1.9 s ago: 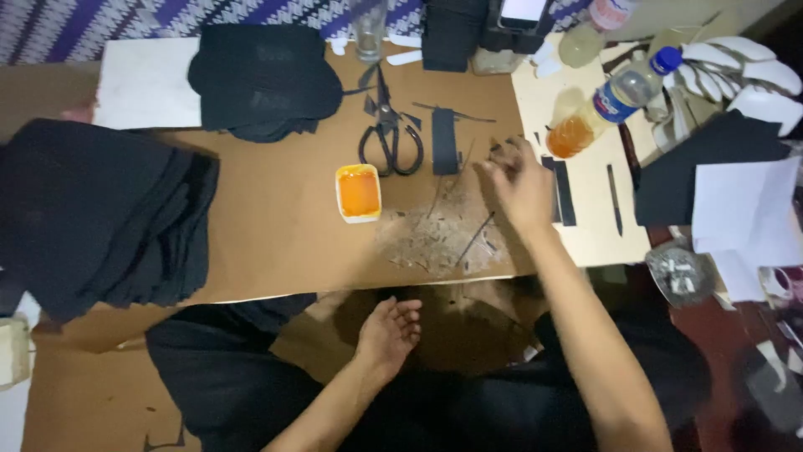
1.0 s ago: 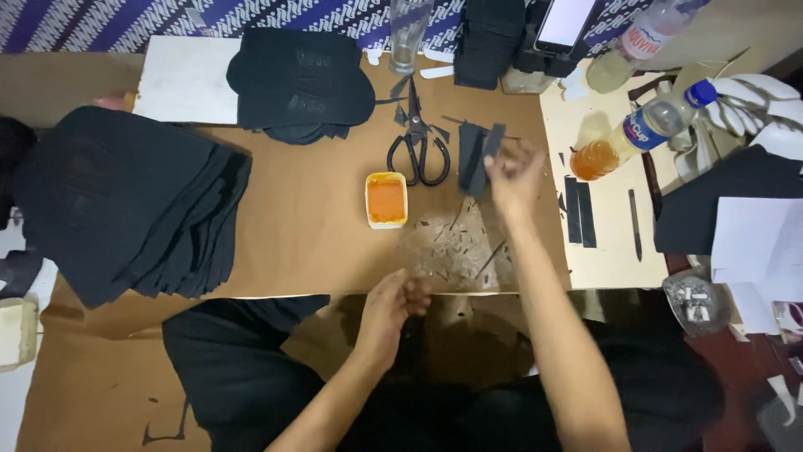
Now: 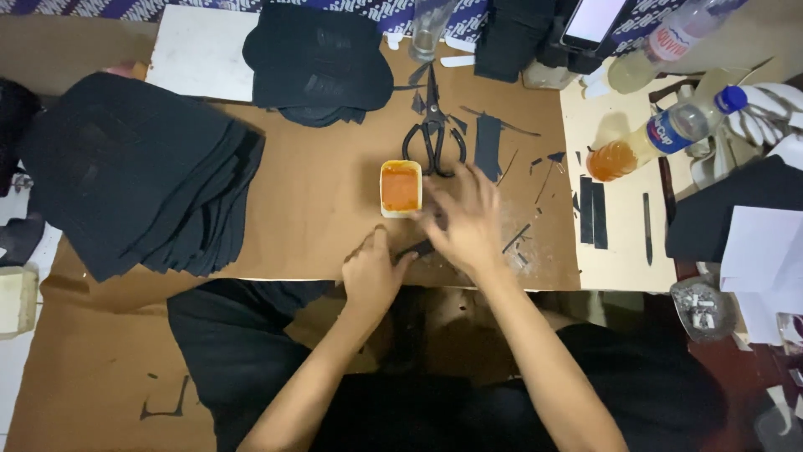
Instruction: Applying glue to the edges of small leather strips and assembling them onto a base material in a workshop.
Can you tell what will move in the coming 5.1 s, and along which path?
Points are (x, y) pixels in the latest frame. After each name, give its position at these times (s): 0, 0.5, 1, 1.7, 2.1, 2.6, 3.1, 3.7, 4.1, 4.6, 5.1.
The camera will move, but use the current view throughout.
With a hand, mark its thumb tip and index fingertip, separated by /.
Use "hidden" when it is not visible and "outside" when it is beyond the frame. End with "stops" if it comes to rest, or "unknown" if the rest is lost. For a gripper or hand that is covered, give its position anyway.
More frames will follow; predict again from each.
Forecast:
black leather strip: (422, 247) (409, 256) (402, 258) (422, 251) (422, 250) (424, 251) (420, 251) (421, 252) (423, 249) (408, 256) (394, 261)
left hand: (413, 257)/(380, 235) (411, 266)/(403, 254) (403, 267)/(398, 254) (407, 265)/(401, 255) (406, 264)/(398, 255) (406, 266)/(400, 252) (406, 265)/(400, 251) (402, 267)/(397, 255) (400, 268)/(394, 254) stops
right hand: (413, 213)/(426, 185) (394, 204)/(409, 190) (415, 239)/(428, 232) (455, 266)/(453, 238) (457, 255)/(455, 230) (437, 273)/(438, 240) (409, 288)/(407, 251) (444, 268)/(445, 238) (444, 268)/(453, 246) (386, 207)/(402, 196) (386, 240)/(407, 222)

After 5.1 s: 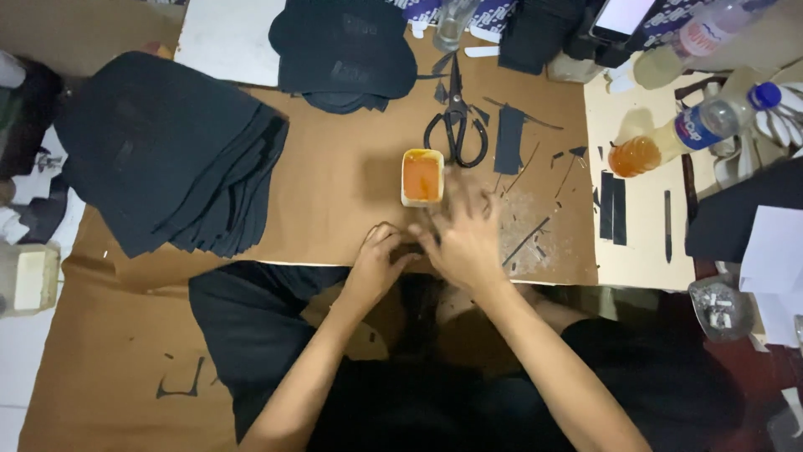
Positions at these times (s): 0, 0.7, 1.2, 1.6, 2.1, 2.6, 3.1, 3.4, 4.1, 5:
black leather strip: (413, 247) (441, 237) (439, 239) (445, 235) (443, 237) (441, 238) (444, 237) (441, 238) (438, 239) (491, 256)
left hand: (416, 256)/(409, 244) (388, 235)/(406, 224) (387, 235)/(405, 226) (387, 233)/(404, 226) (386, 233)/(404, 226) (389, 236)/(408, 228) (394, 243)/(412, 234) (408, 256)/(410, 251) (409, 241)/(410, 237) (489, 279)/(486, 274)
right hand: (408, 225)/(429, 208) (422, 276)/(415, 246) (434, 270)/(427, 239) (421, 273)/(412, 244) (435, 270)/(424, 243) (435, 270)/(447, 238) (413, 290)/(414, 260) (428, 292)/(432, 280) (508, 273)/(522, 250) (507, 284)/(525, 267)

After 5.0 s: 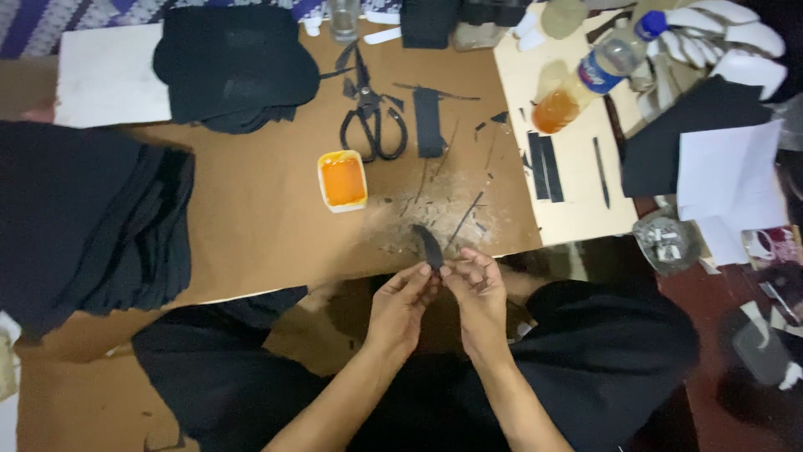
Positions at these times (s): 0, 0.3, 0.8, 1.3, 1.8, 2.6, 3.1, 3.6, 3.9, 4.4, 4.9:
black leather strip: (429, 245) (514, 232) (582, 161) (566, 167) stops
black leather strip: hidden hidden hidden hidden hidden (435, 114) (402, 221) (360, 241) (356, 247) (355, 246) (364, 240)
left hand: (429, 269)/(429, 264) (442, 268)/(447, 268) (384, 273)/(410, 286) (390, 276)/(415, 290) (362, 281)/(387, 294) (319, 278)/(347, 285) (394, 245)/(395, 243) (361, 257)/(341, 244) (357, 258)/(347, 245) (345, 260)/(340, 250) (351, 262)/(344, 252)
right hand: (445, 271)/(460, 250) (532, 254)/(556, 234) (595, 191)/(617, 183) (591, 190)/(600, 185) (595, 192)/(609, 176) (435, 124)/(453, 106) (403, 225)/(439, 194) (333, 204)/(353, 179) (326, 208)/(345, 191) (345, 218)/(359, 200) (411, 223)/(397, 206)

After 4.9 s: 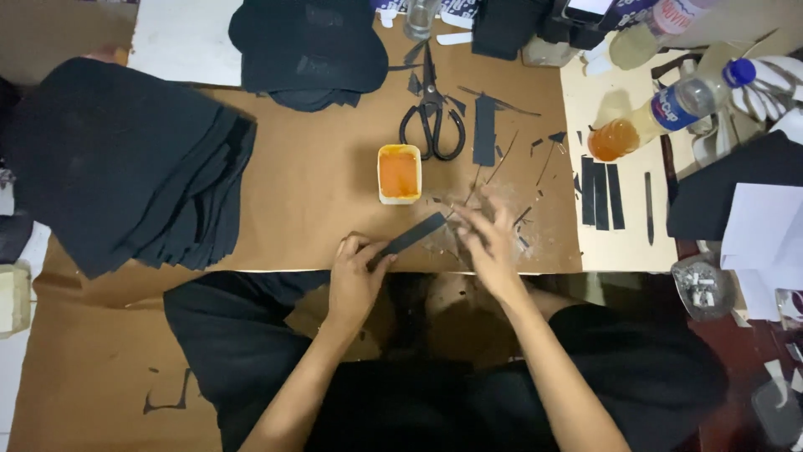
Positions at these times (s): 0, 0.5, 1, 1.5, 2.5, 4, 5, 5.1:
left hand: (393, 255)/(388, 244) (395, 254)/(388, 244) (398, 256)/(389, 246) (395, 254)/(383, 245) (392, 257)/(383, 247) (391, 259)/(382, 243) (367, 265)/(365, 240) (365, 266)/(363, 240)
right hand: (463, 227)/(452, 208) (447, 247)/(437, 218) (446, 242)/(433, 216) (430, 259)/(417, 231) (441, 245)/(441, 211) (422, 253)/(415, 225) (412, 270)/(389, 239) (402, 283)/(378, 255)

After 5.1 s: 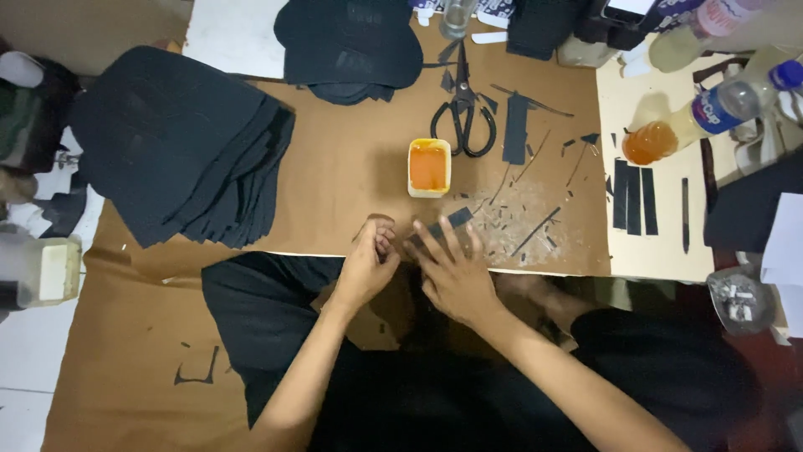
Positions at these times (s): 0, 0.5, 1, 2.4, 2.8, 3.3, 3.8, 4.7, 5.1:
black leather strip: (439, 227) (438, 227) (439, 226) (441, 228) (453, 224) (462, 237) (492, 259) (674, 201) (667, 204)
left hand: (392, 254)/(391, 229) (397, 247)/(401, 229) (394, 244)/(401, 227) (415, 241)/(409, 234) (439, 238)/(434, 232) (454, 262)/(452, 257) (480, 282)/(485, 275) (424, 284)/(436, 291) (429, 283)/(440, 292)
right hand: (427, 273)/(406, 244) (446, 266)/(435, 233) (423, 278)/(417, 240) (493, 275)/(510, 243) (460, 267)/(480, 256) (468, 260)/(490, 250) (506, 284)/(528, 270) (697, 223)/(713, 217) (689, 228)/(700, 225)

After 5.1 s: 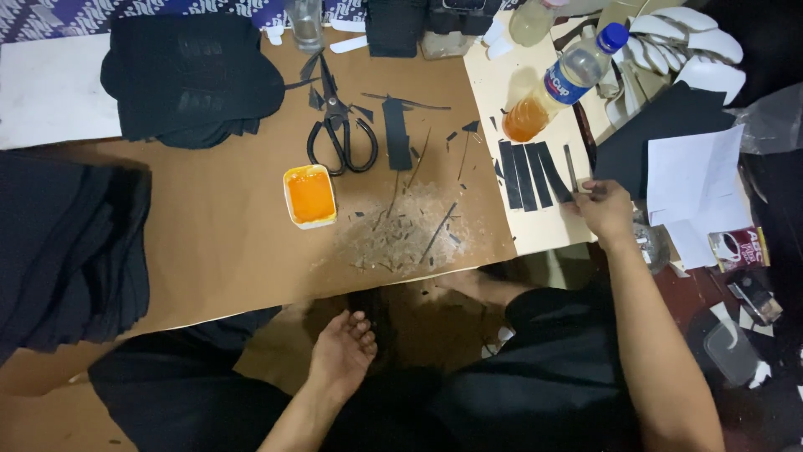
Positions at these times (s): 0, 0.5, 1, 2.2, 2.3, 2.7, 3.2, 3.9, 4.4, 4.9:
black leather strip: hidden hidden hidden (399, 131) (403, 125) (364, 239) (352, 255) (325, 273) (334, 266) (347, 258)
thin dark metal blade tool: (571, 172) (573, 176) (481, 157) (472, 106) stops
left hand: (346, 312)/(357, 319) (340, 314)/(351, 320) (341, 306)/(355, 311) (304, 293)/(330, 294) (304, 292)/(326, 291) (358, 267)/(357, 267) (333, 264)/(312, 272) (322, 284)/(311, 281) (322, 286)/(314, 278) (323, 283)/(315, 276)
right hand: (575, 193)/(584, 187) (589, 206)/(594, 189) (487, 193)/(509, 170) (397, 130)/(419, 112) (403, 127)/(421, 114) (360, 236)/(411, 196) (361, 231)/(387, 190) (296, 227)/(312, 210) (349, 241)/(353, 230) (387, 265)/(376, 237)

